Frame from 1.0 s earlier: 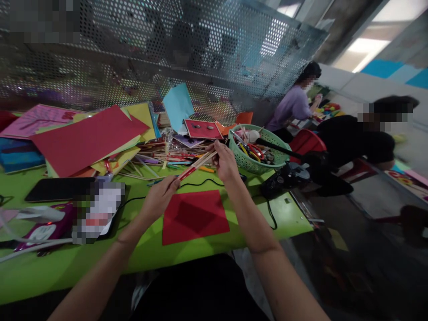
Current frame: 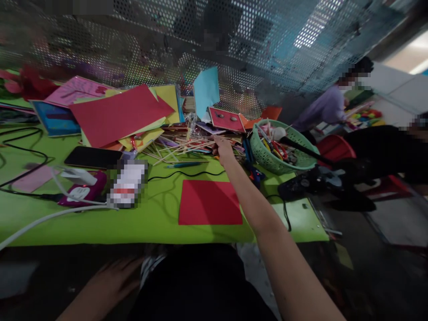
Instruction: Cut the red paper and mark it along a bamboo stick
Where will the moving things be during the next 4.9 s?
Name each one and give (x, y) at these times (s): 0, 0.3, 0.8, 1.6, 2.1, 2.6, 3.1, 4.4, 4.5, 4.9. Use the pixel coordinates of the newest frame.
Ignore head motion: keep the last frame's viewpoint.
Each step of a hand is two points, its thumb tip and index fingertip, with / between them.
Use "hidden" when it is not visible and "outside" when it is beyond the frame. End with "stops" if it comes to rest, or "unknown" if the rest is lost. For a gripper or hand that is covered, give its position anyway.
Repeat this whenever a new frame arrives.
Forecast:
left hand: (137, 279)/(152, 260) (184, 240)/(194, 233) (192, 222)/(196, 204) (195, 210)/(197, 194) (195, 210)/(198, 194) (196, 207)/(198, 189) (197, 199)/(198, 180) stops
right hand: (212, 131)/(212, 139) (223, 129)/(220, 137) (229, 189)/(226, 186) (217, 184)/(216, 186) (219, 183)/(216, 183) (218, 182)/(216, 182) (231, 178)/(228, 178) (230, 200)/(225, 196) (230, 200)/(225, 196) (231, 200)/(225, 192)

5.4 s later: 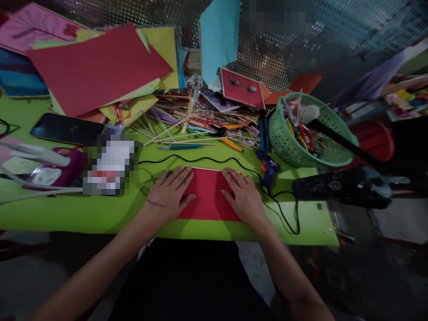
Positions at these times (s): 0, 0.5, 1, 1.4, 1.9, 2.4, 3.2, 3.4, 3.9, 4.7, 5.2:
bamboo stick: hidden hidden hidden hidden hidden hidden (226, 150) (238, 176) (253, 204) (250, 199) (250, 199)
left hand: (193, 193)/(194, 173) (194, 194)/(194, 174) (194, 193)/(195, 170) (195, 193)/(197, 168) (194, 193)/(197, 169) (193, 191)/(196, 171) (195, 195)/(195, 174) (196, 195)/(196, 174) (197, 196)/(199, 172) (236, 205)/(240, 187) (236, 202)/(240, 185)
right hand: (224, 188)/(223, 170) (223, 189)/(222, 170) (225, 190)/(222, 173) (229, 195)/(223, 183) (229, 205)/(219, 197) (219, 158)/(212, 156) (246, 158)/(244, 160) (249, 192)/(246, 187) (248, 213)/(244, 204) (246, 216)/(240, 206) (245, 215)/(239, 205)

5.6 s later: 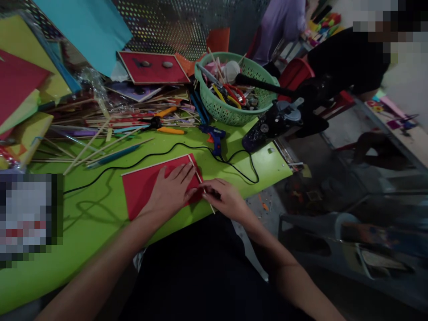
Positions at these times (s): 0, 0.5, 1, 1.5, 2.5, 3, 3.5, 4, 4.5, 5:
teal pen: (114, 156) (114, 156) (114, 156) (114, 156) (122, 155) (120, 145) (208, 196) (233, 176) (213, 164) (211, 156)
left hand: (194, 187)/(196, 169) (195, 187)/(197, 169) (179, 178)/(184, 161) (108, 154)/(115, 152) (108, 159)/(119, 160) (117, 154)/(119, 147) (198, 197)/(200, 191) (193, 184)/(198, 168) (190, 185)/(192, 172) (192, 185)/(197, 168)
right hand: (204, 195)/(199, 188) (211, 192)/(205, 188) (213, 187)/(209, 186) (214, 188)/(211, 186) (214, 189)/(210, 188) (215, 187)/(211, 185) (205, 188)/(197, 181) (225, 169)/(215, 169) (208, 163)/(203, 160) (206, 152)/(207, 157)

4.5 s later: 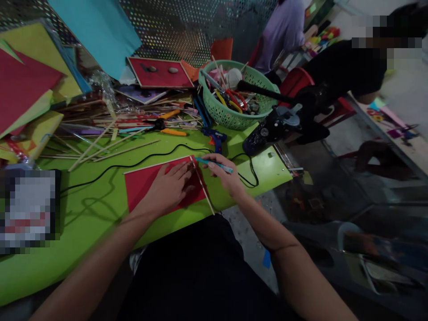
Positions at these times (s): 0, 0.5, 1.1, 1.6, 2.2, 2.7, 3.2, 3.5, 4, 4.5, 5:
bamboo stick: (203, 185) (203, 185) (203, 185) (203, 185) (203, 185) (203, 185) (203, 185) (203, 185) (201, 187) (206, 190) (120, 153)
teal pen: (214, 165) (211, 157) (208, 155) (210, 158) (217, 167) (228, 185) (231, 195) (234, 197) (234, 189) (217, 187) (119, 152)
left hand: (190, 185)/(193, 172) (192, 185)/(197, 169) (192, 185)/(196, 168) (190, 184)/(196, 168) (190, 183)/(196, 169) (191, 184)/(198, 168) (193, 184)/(197, 168) (194, 184)/(199, 168) (183, 179)/(196, 171) (189, 176)/(192, 176) (103, 159)/(116, 156)
right hand: (208, 164)/(204, 161) (207, 153)/(208, 157) (203, 153)/(204, 158) (205, 155)/(207, 160) (211, 163)/(213, 170) (218, 180)/(223, 186) (225, 190)/(226, 196) (225, 191)/(227, 197) (232, 178)/(230, 182) (228, 170)/(225, 169) (181, 141)/(176, 138)

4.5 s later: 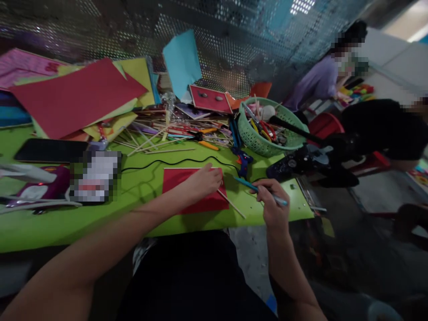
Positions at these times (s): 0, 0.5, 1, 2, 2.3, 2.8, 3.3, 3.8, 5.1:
red paper sheet: (195, 193) (195, 193) (195, 193) (196, 188) (197, 187) (199, 186) (191, 177) (194, 173) (173, 158)
bamboo stick: (191, 169) (191, 169) (191, 169) (191, 166) (191, 168) (191, 162) (189, 146) hidden hidden
bamboo stick: (228, 201) (169, 150) hidden hidden hidden hidden hidden hidden hidden
teal pen: (261, 191) (201, 148) (166, 143) (178, 143) (178, 143) (178, 143) (178, 143) (178, 143) hidden
left hand: (216, 184)/(217, 185) (157, 152)/(163, 152) (153, 149)/(155, 151) (178, 175)/(174, 170) (178, 174)/(174, 169) (177, 165)/(180, 166) (171, 153)/(171, 155) (171, 144)/(170, 131) (175, 129)/(175, 135)
right hand: (257, 186)/(254, 185) (224, 152)/(218, 149) (179, 149)/(173, 144) (229, 165)/(226, 163) (234, 164)/(232, 161) (226, 168)/(223, 161) (223, 168)/(225, 156) (224, 170)/(224, 153) (269, 116)/(266, 105)

